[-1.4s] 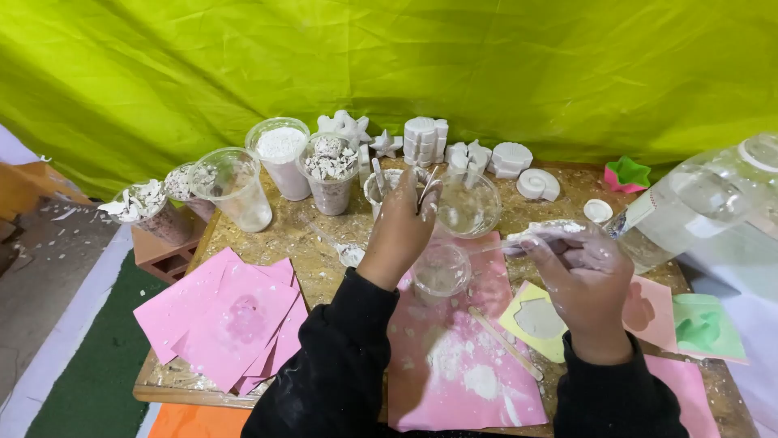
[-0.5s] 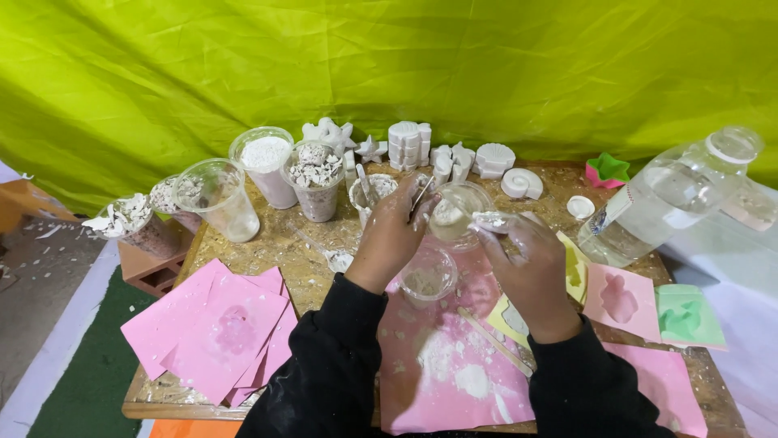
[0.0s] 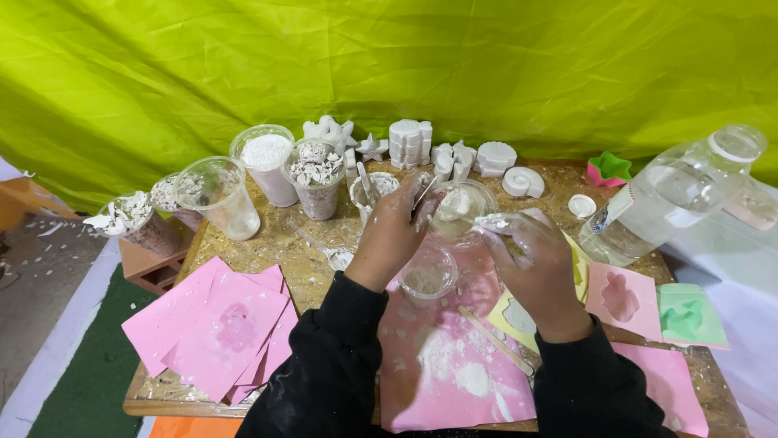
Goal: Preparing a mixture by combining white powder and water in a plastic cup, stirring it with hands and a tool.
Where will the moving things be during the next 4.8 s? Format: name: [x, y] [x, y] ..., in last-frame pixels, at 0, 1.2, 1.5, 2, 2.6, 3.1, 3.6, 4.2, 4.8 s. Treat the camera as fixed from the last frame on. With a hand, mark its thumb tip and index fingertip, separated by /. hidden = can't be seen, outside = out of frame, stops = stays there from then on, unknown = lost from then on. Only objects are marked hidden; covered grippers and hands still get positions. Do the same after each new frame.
large clear cup with powder residue: [462, 211] [458, 212] [458, 210] [451, 203] [448, 199] [458, 204] [466, 208] [470, 198] [471, 195]
clear plastic spoon: [468, 217] [468, 217] [482, 208] [493, 211] [470, 253] [499, 203] [477, 212] [477, 208] [479, 206]
wooden stirring stick: [424, 192] [426, 194] [423, 193] [410, 189] [408, 188] [416, 192] [427, 199] [430, 200] [433, 202]
left hand: [439, 197]/[430, 194] [441, 201]/[435, 198] [436, 200]/[433, 195] [413, 205]/[408, 172] [415, 204]/[387, 169] [425, 212]/[401, 163] [439, 206]/[433, 185] [438, 212]/[436, 204] [438, 210]/[433, 208]
right hand: [483, 230]/[495, 233] [504, 214]/[520, 214] [530, 198]/[540, 206] [576, 191]/[574, 199] [505, 247]/[515, 233] [548, 213]/[560, 209] [500, 225]/[507, 232] [499, 224]/[511, 231] [502, 224]/[515, 231]

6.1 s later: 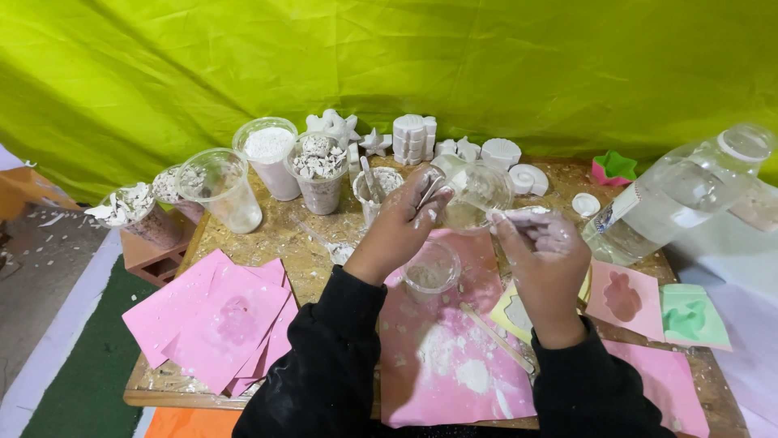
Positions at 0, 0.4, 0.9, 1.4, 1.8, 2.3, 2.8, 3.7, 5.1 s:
large clear cup with powder residue: [472, 195] [472, 199] [456, 198] stops
clear plastic water bottle: [673, 196] [673, 196] [673, 196] [673, 196] [673, 196] [673, 196] [673, 196] [673, 196] [701, 192]
clear plastic spoon: [477, 202] [490, 196] [503, 209] [474, 249] [506, 209] [485, 219] [476, 221] stops
wooden stirring stick: [428, 192] [428, 195] [411, 182] [409, 181] [411, 184] [411, 186] [449, 201] [527, 233] hidden
left hand: [444, 209]/[443, 203] [445, 202]/[440, 202] [422, 194]/[412, 157] [416, 200]/[405, 160] [419, 194]/[427, 173] [439, 197]/[421, 196] [402, 150]/[390, 147] [459, 255]/[450, 197] [462, 299]/[437, 227]
right hand: [498, 221]/[519, 221] [546, 194]/[560, 205] [592, 191]/[589, 203] [519, 240]/[537, 228] [595, 209]/[615, 219] [502, 219]/[526, 207] [538, 211]/[562, 204] [529, 230]/[546, 217] [640, 190]/[744, 187]

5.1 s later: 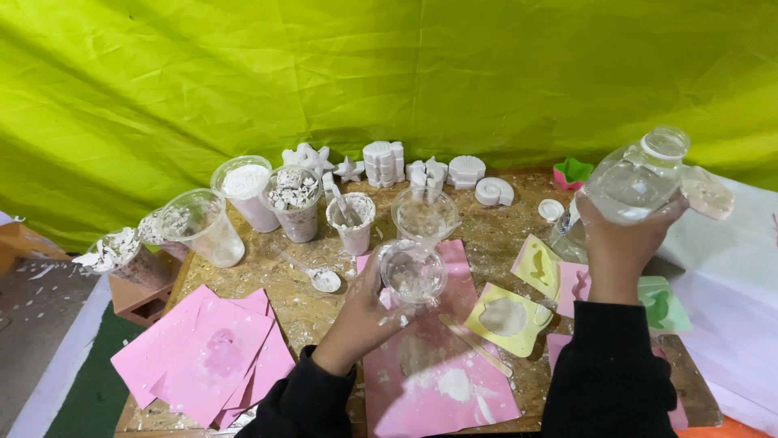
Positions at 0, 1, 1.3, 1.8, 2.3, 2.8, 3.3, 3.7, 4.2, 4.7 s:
small clear plastic mixing cup: [412, 274] [427, 282] [417, 278] [417, 276] [414, 276] stops
clear plastic water bottle: [626, 189] [527, 214] [493, 224] [489, 224] [493, 222] [496, 222] stops
left hand: [428, 307]/[402, 242] [436, 313]/[422, 253] [425, 310]/[410, 246] [418, 311]/[402, 246] [417, 307]/[401, 244] stops
right hand: [582, 191]/[669, 180] [493, 228]/[561, 188] [462, 254]/[524, 209] [461, 268]/[521, 220] [463, 266]/[514, 212] [469, 257]/[514, 212] [463, 266]/[519, 214] [471, 262]/[521, 223] [470, 263]/[521, 218] [477, 273]/[533, 226]

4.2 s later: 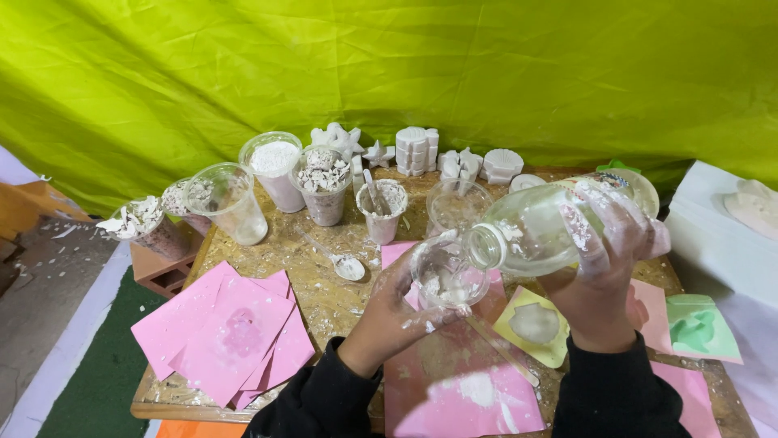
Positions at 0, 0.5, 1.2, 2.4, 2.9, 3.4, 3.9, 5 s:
small clear plastic mixing cup: [449, 275] [447, 274] [450, 272] [441, 267] [428, 265] [433, 266] [432, 269] [420, 261]
clear plastic water bottle: [553, 225] [550, 225] [554, 225] [688, 192] [683, 200] [681, 201] [674, 201] [659, 201]
left hand: [459, 312]/[442, 240] [456, 311]/[439, 239] [462, 309]/[443, 237] [457, 306]/[433, 240] [455, 290]/[435, 239] [457, 298]/[436, 237] [460, 298]/[442, 251] [445, 290]/[407, 224]
right hand: [512, 268]/[578, 224] [515, 277]/[588, 233] [528, 282]/[591, 234] [630, 189]/[761, 182] [622, 196]/[749, 193] [633, 202]/[757, 201] [619, 203]/[725, 187] [477, 299]/[465, 293]

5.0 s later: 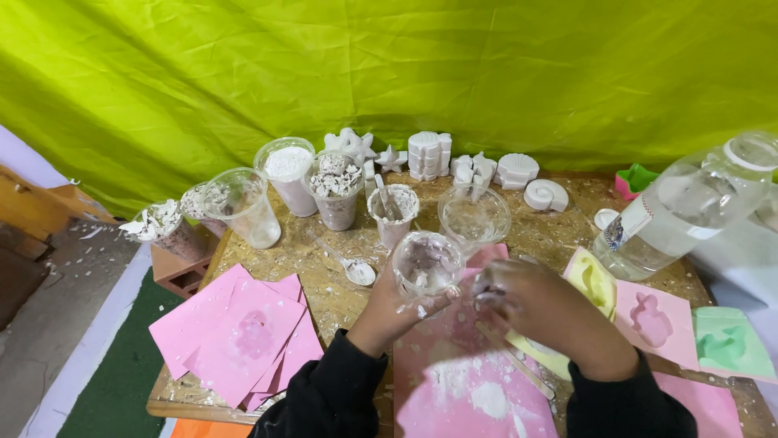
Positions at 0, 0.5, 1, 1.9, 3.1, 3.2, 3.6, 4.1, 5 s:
small clear plastic mixing cup: [428, 265] [457, 284] [466, 292] [465, 296] stops
wooden stirring stick: hidden [507, 270] [469, 286] [462, 297] [464, 296] [463, 298] [468, 297] stops
left hand: [453, 296]/[416, 228] [481, 324]/[469, 251] [482, 336]/[483, 262] [482, 336]/[486, 252] [480, 339]/[487, 265] [480, 337]/[486, 263] [482, 339]/[482, 256] [488, 338]/[491, 256] [485, 341]/[486, 252]
right hand: [487, 305]/[474, 299] [556, 262]/[575, 245] [497, 285]/[509, 286] [479, 291]/[472, 281] [475, 303]/[466, 287] [478, 303]/[467, 301] [489, 309]/[476, 302] [492, 304]/[475, 286] [492, 303]/[488, 285]

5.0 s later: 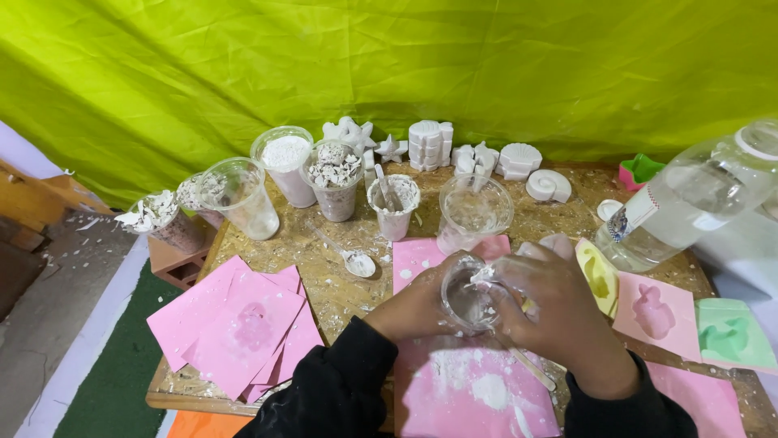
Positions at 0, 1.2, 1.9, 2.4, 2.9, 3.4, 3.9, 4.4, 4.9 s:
small clear plastic mixing cup: [470, 293] [472, 301] [468, 300] [469, 303] [465, 298] [460, 282] [460, 277] [474, 293] [469, 290]
wooden stirring stick: [472, 285] [471, 290] [465, 311] [469, 310] [464, 300] [481, 303] [482, 296] [482, 291] [474, 290]
left hand: [488, 336]/[489, 245] [484, 338]/[488, 250] [484, 344]/[490, 251] [485, 337]/[491, 272] [479, 329]/[482, 265] [480, 319]/[475, 254] [476, 318]/[469, 242] [483, 328]/[487, 256] [483, 311]/[483, 257]
right hand: [494, 296]/[491, 278] [491, 306]/[491, 286] [480, 316]/[481, 322] [488, 312]/[477, 305] [488, 307]/[477, 299] [511, 303]/[505, 288] [522, 287]/[525, 279] [497, 293]/[491, 280] [488, 295]/[491, 292]

